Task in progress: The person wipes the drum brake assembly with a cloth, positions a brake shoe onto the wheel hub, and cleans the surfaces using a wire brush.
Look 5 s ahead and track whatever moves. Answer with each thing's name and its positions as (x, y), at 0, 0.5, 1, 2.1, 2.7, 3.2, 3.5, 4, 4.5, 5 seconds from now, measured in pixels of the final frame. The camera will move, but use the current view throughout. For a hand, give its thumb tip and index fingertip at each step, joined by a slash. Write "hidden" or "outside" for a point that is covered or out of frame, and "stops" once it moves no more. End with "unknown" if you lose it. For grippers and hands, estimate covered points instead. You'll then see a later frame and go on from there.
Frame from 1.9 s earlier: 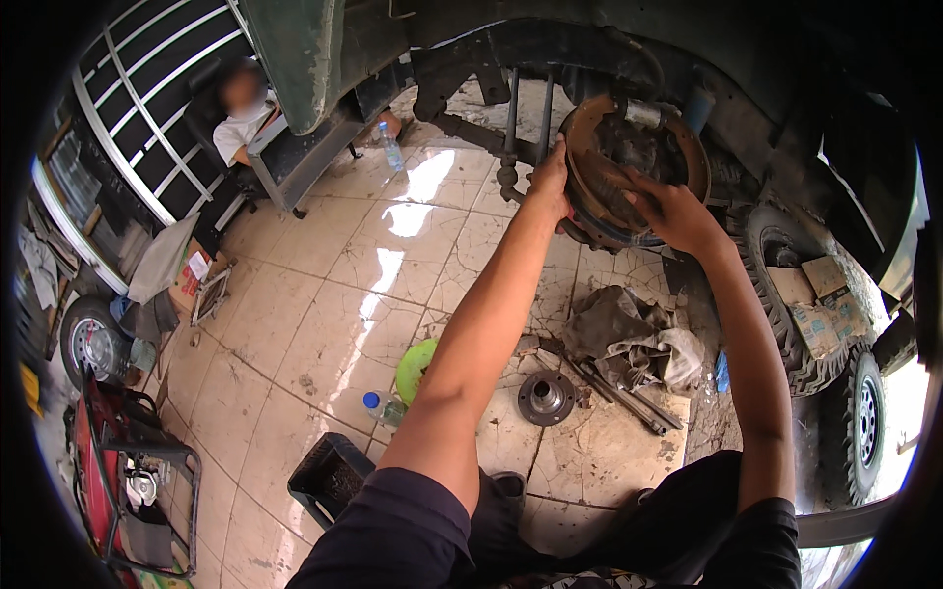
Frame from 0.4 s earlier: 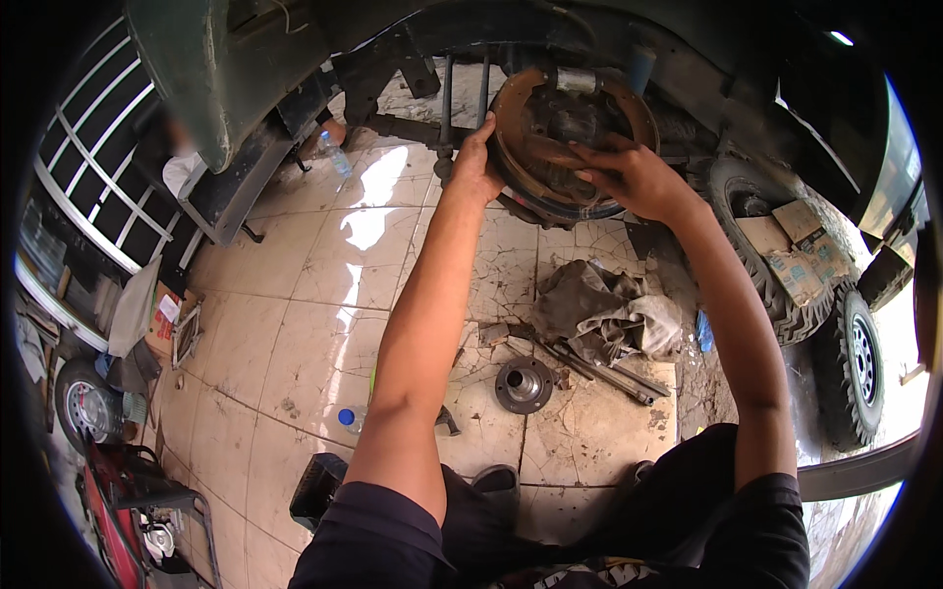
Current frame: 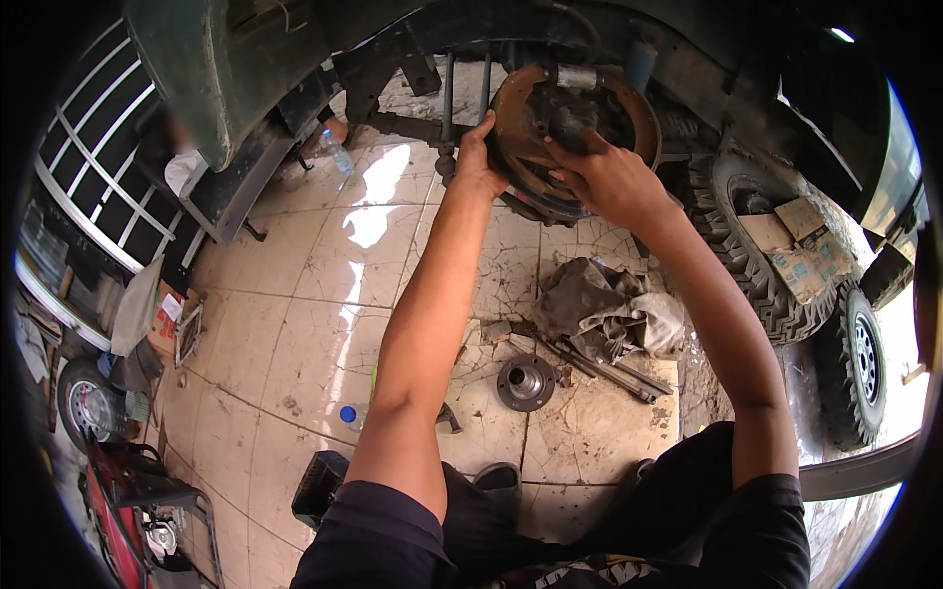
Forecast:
wooden-handled wire brush: (578, 141) (574, 161) (615, 194) (597, 169) (550, 163) (544, 156) (540, 155) (562, 174) (540, 174) (555, 155)
right hand: (569, 176)/(555, 147) (588, 179)/(567, 153) (638, 217)/(613, 184) (614, 186)/(599, 148) (553, 173)/(538, 141) (548, 167)/(536, 136) (541, 159)/(535, 124) (557, 173)/(548, 127) (533, 189)/(533, 134) (555, 175)/(566, 128)

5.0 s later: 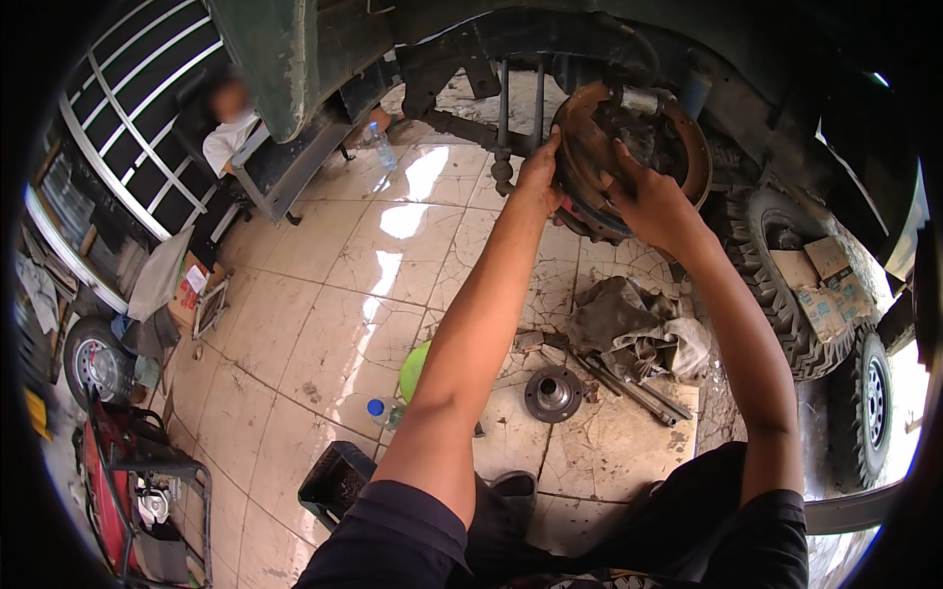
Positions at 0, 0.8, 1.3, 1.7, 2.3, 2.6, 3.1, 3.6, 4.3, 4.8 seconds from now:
wooden-handled wire brush: (619, 174) (618, 185) (601, 183) (586, 174) (610, 129) (586, 166) (579, 158) (586, 163) (608, 154) (615, 175)
right hand: (618, 194)/(630, 149) (621, 213)/(625, 165) (598, 219)/(607, 165) (576, 193)/(599, 150) (592, 141)/(617, 109) (573, 194)/(601, 142) (571, 194)/(592, 142) (586, 201)/(593, 142) (616, 183)/(607, 132) (629, 209)/(616, 160)

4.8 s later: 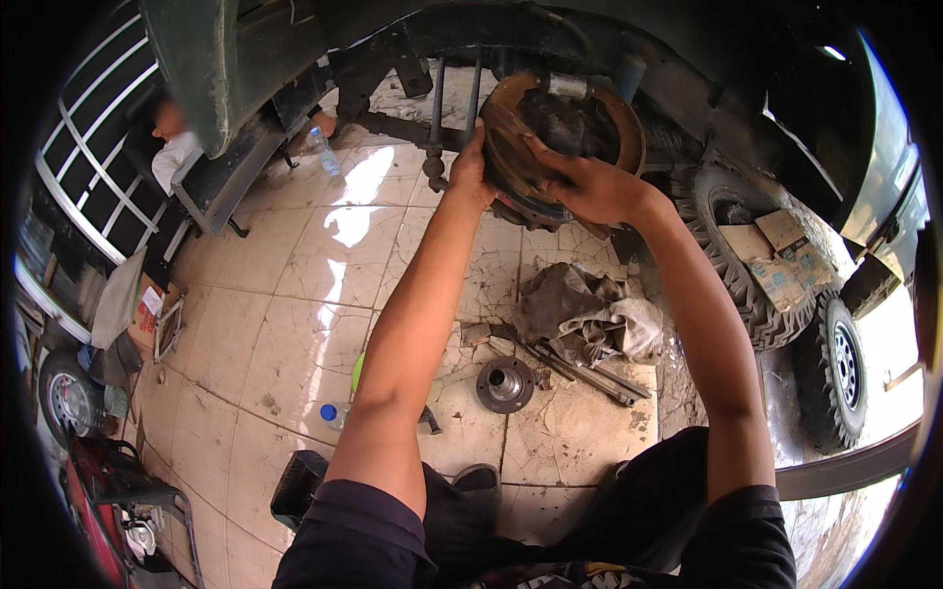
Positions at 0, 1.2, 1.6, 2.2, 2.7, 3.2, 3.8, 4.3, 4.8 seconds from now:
wooden-handled wire brush: (536, 161) (537, 182) (511, 156) (512, 156) (515, 144) (516, 130) (533, 103) stops
right hand: (552, 192)/(537, 145) (536, 196)/(526, 143) (506, 185)/(520, 130) (513, 184)/(517, 132) (518, 171)/(521, 118) (517, 158)/(523, 108) (524, 129)/(540, 81) (526, 125)/(538, 77) (535, 140)/(539, 87)

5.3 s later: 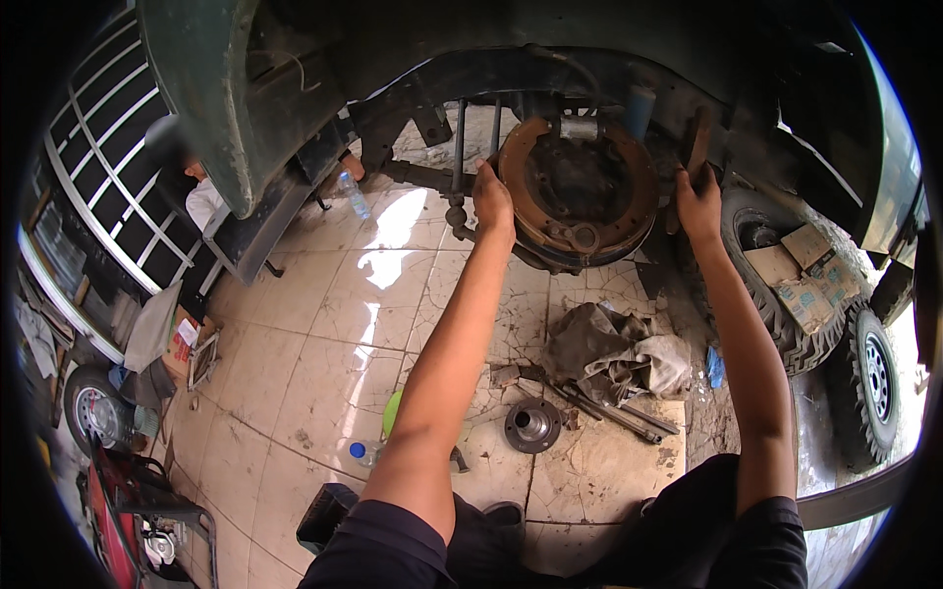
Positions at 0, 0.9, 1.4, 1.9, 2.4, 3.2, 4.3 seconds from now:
wooden-handled wire brush: (693, 162) (664, 152) (664, 156) (678, 174) (655, 184) (561, 242) (559, 231)
left hand: (474, 161)/(496, 160) (480, 164)/(500, 166) (499, 149)/(495, 137) (542, 217)/(516, 207) (502, 155)/(488, 150) (498, 192)/(509, 198) (514, 223)/(532, 221)
right hand: (677, 168)/(698, 159) (653, 171)/(668, 158) (648, 169)/(663, 158) (663, 189)/(677, 173) (666, 216)/(676, 188) (579, 269)/(564, 223) (583, 252)/(560, 215)

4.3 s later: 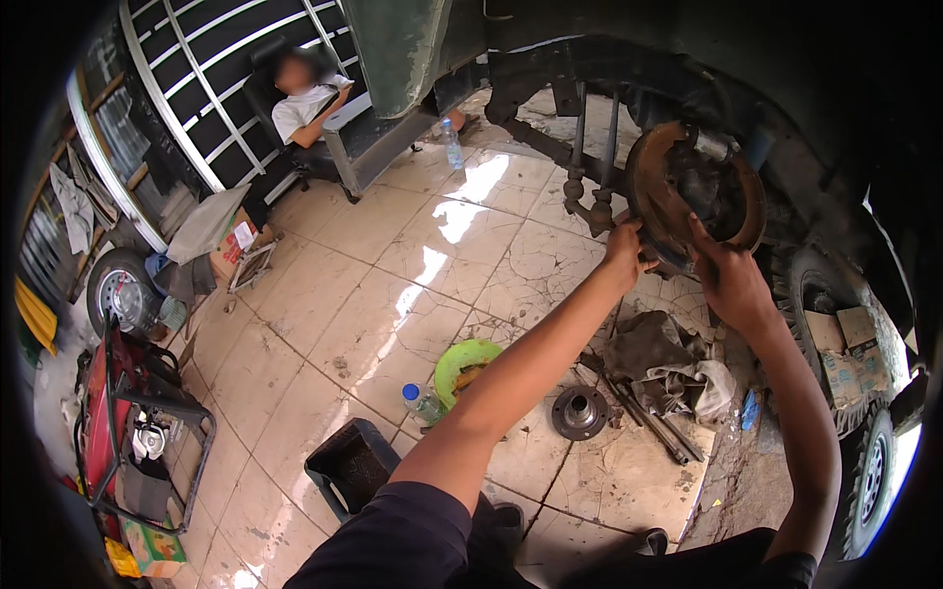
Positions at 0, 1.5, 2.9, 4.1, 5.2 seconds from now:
wooden-handled wire brush: (688, 231) (674, 205) (682, 225) (680, 186) (677, 237)
left hand: (635, 211)/(647, 215) (633, 181)/(649, 192) stops
right hand: (704, 258)/(694, 217) (686, 238)/(682, 207) (689, 245)/(687, 207) (673, 218)/(687, 172) (684, 260)/(680, 206)

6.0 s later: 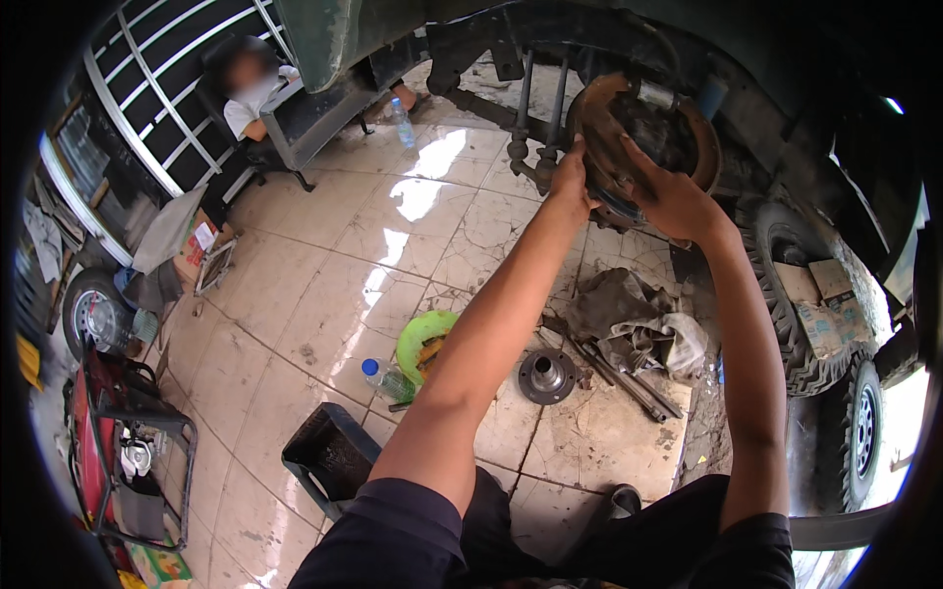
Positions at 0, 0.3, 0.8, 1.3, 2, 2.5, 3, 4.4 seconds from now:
wooden-handled wire brush: (625, 161) (618, 172) (624, 171) (636, 169) (638, 173) (637, 165) (635, 169) (606, 169)
left hand: (578, 134)/(591, 145) (583, 133)/(598, 144) (581, 131)/(600, 140) (575, 133)/(586, 145) (579, 140)/(598, 149) (578, 142)/(599, 147) (577, 137)/(578, 137) (578, 135)/(573, 121)
right hand: (634, 189)/(627, 138) (636, 204)/(625, 148) (645, 210)/(626, 152) (661, 212)/(644, 154) (657, 199)/(634, 145) (644, 195)/(635, 144) (634, 176)/(635, 144) (602, 175)/(619, 134)

